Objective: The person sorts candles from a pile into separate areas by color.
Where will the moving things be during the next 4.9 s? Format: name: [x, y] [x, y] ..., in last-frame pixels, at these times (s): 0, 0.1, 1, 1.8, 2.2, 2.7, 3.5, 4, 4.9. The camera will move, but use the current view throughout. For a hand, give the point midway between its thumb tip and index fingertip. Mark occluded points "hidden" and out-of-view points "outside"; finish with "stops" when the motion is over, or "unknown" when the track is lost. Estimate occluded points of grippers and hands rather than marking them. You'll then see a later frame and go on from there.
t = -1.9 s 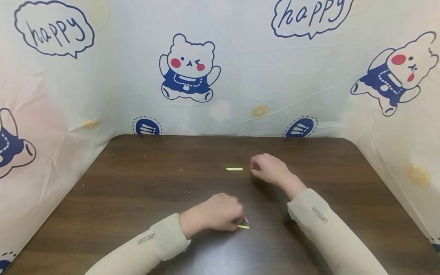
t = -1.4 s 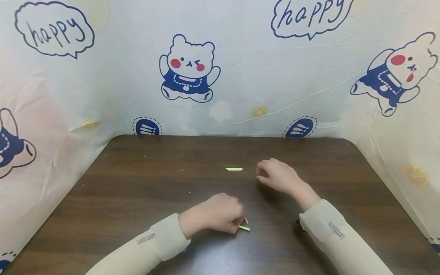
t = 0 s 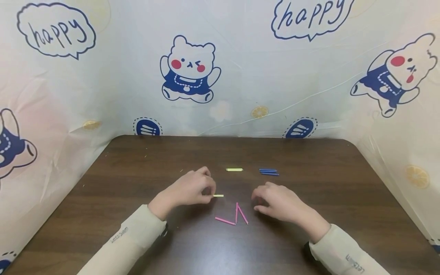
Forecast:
yellow candle: [217, 196] [216, 192] [230, 178] [233, 172] stops
left hand: [204, 197] [204, 194] [219, 179] [223, 172] [224, 172] [225, 172] [220, 172] [209, 177] [199, 187]
right hand: [249, 206] [247, 208] [237, 221] [240, 221] [241, 221] [241, 220] [244, 217] [246, 218] [253, 216]

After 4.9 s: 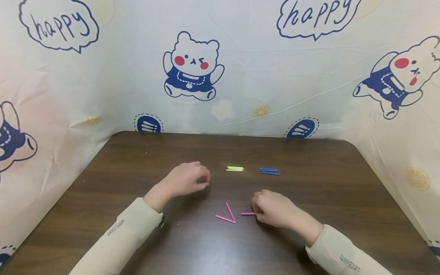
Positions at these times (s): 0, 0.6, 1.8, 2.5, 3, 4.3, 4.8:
pink candle: [250, 214] [250, 203] [238, 182] [235, 177] stops
left hand: [200, 185] [204, 196] [213, 211] [214, 218] [213, 218] [209, 218] [209, 218]
right hand: [254, 214] [253, 205] [238, 184] [236, 178] [235, 179] [253, 184] [252, 192]

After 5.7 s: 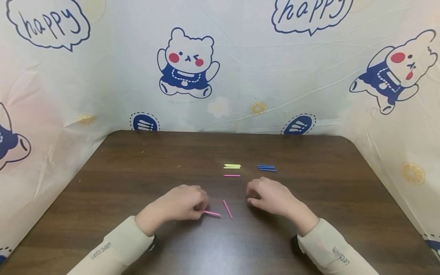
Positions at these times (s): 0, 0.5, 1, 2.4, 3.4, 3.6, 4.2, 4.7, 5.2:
pink candle: [212, 213] [202, 206] [199, 194] [227, 177] stops
pink candle: [228, 209] [228, 209] [228, 209] [226, 209] [226, 211] [226, 211] [226, 212] [231, 207] [231, 191]
left hand: [193, 213] [184, 208] [182, 197] [212, 179] [217, 178] [217, 178] [212, 175] [198, 178] [178, 180]
right hand: [243, 200] [238, 204] [231, 210] [224, 214] [226, 214] [227, 215] [228, 213] [234, 207] [234, 193]

